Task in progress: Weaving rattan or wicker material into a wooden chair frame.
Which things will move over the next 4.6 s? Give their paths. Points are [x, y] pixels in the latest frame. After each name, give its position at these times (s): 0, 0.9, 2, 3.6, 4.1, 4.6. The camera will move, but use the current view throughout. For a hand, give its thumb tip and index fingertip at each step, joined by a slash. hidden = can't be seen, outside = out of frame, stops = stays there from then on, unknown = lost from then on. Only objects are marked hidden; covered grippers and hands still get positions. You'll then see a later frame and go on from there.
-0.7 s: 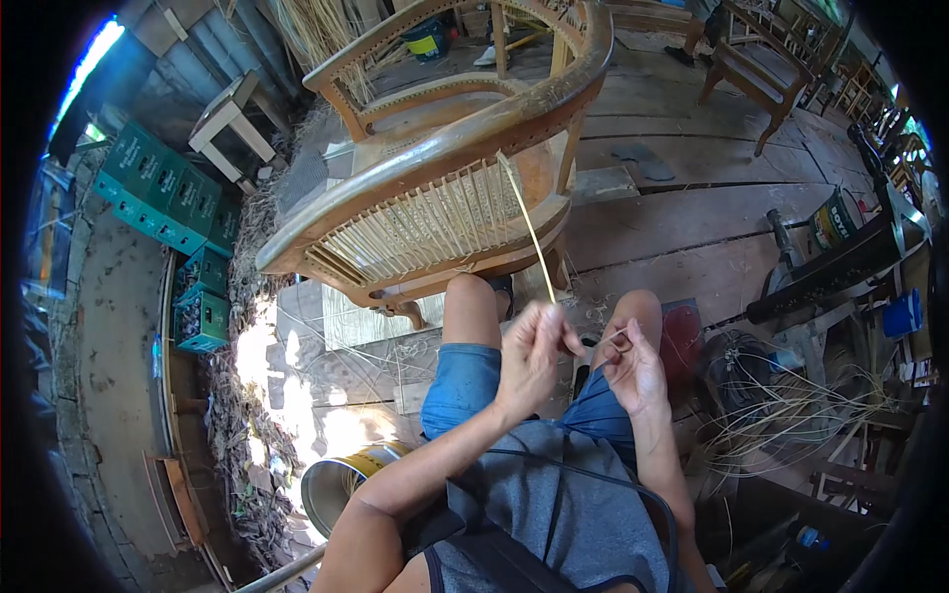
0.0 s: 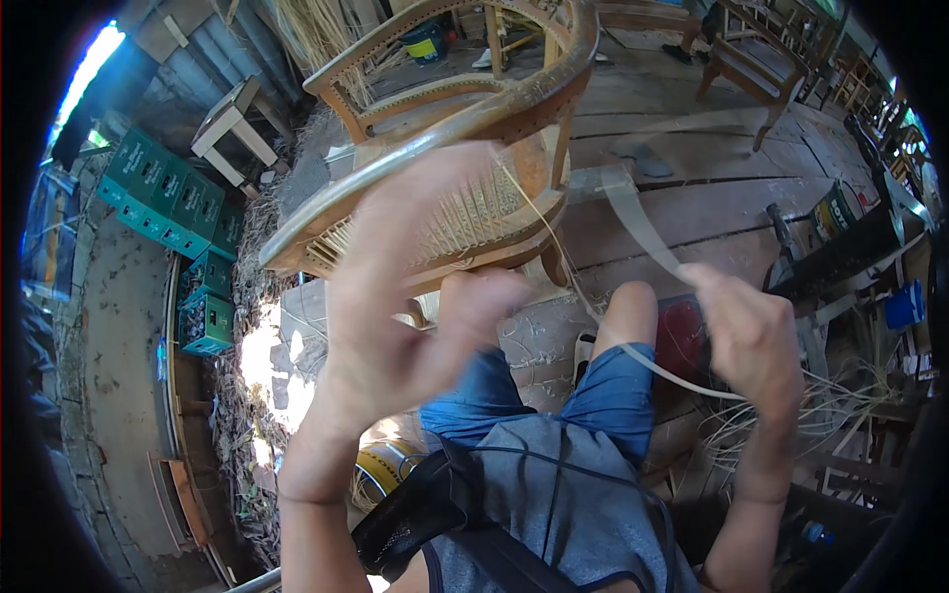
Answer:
long thin rattan strand: [630, 353] [567, 270] [518, 247] [499, 266] [463, 308] [522, 278]
left hand: [538, 302]/[514, 185] [558, 313]/[561, 311] [499, 60]/[492, 62] [396, 101]/[394, 97] [472, 225]/[481, 227] [451, 185]/[454, 191]
right hand: [732, 291]/[714, 261] [620, 337]/[619, 313] [523, 273]/[517, 270] [510, 279]/[510, 282] [508, 262]/[509, 270] [524, 276]/[521, 286]

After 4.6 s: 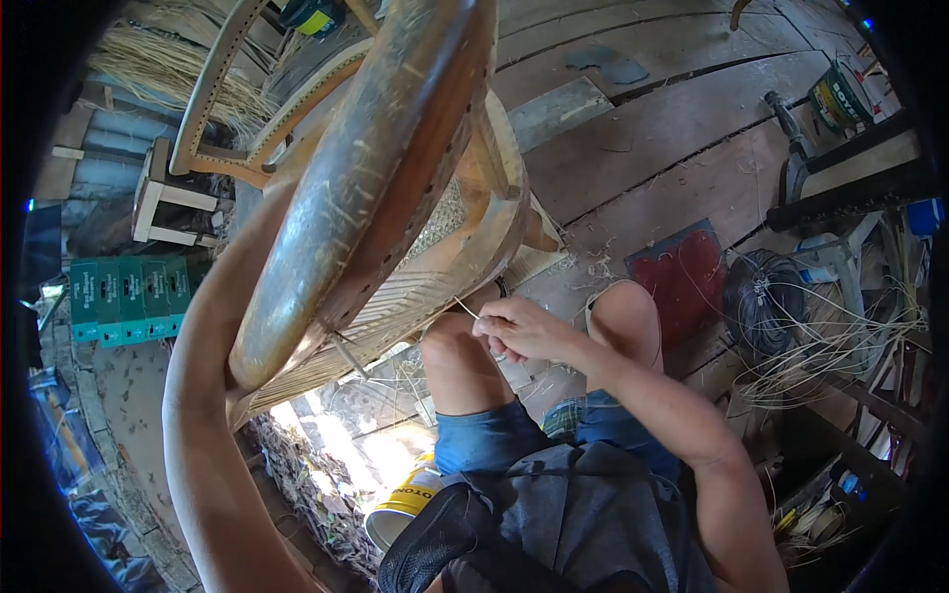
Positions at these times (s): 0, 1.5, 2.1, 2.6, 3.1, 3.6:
long thin rattan strand: [469, 311] [262, 74] [255, 66] [240, 94] [238, 99] [238, 110]
left hand: [329, 220]/[338, 216] [192, 167]/[195, 151] [341, 187]/[345, 175] [304, 137]/[313, 141] [310, 128]/[328, 139] [306, 130]/[308, 145]
right hand: [471, 331]/[472, 337] [271, 112]/[275, 111] [315, 98]/[319, 88] [434, 320]/[431, 311] [435, 318]/[433, 313] [443, 356]/[435, 338]

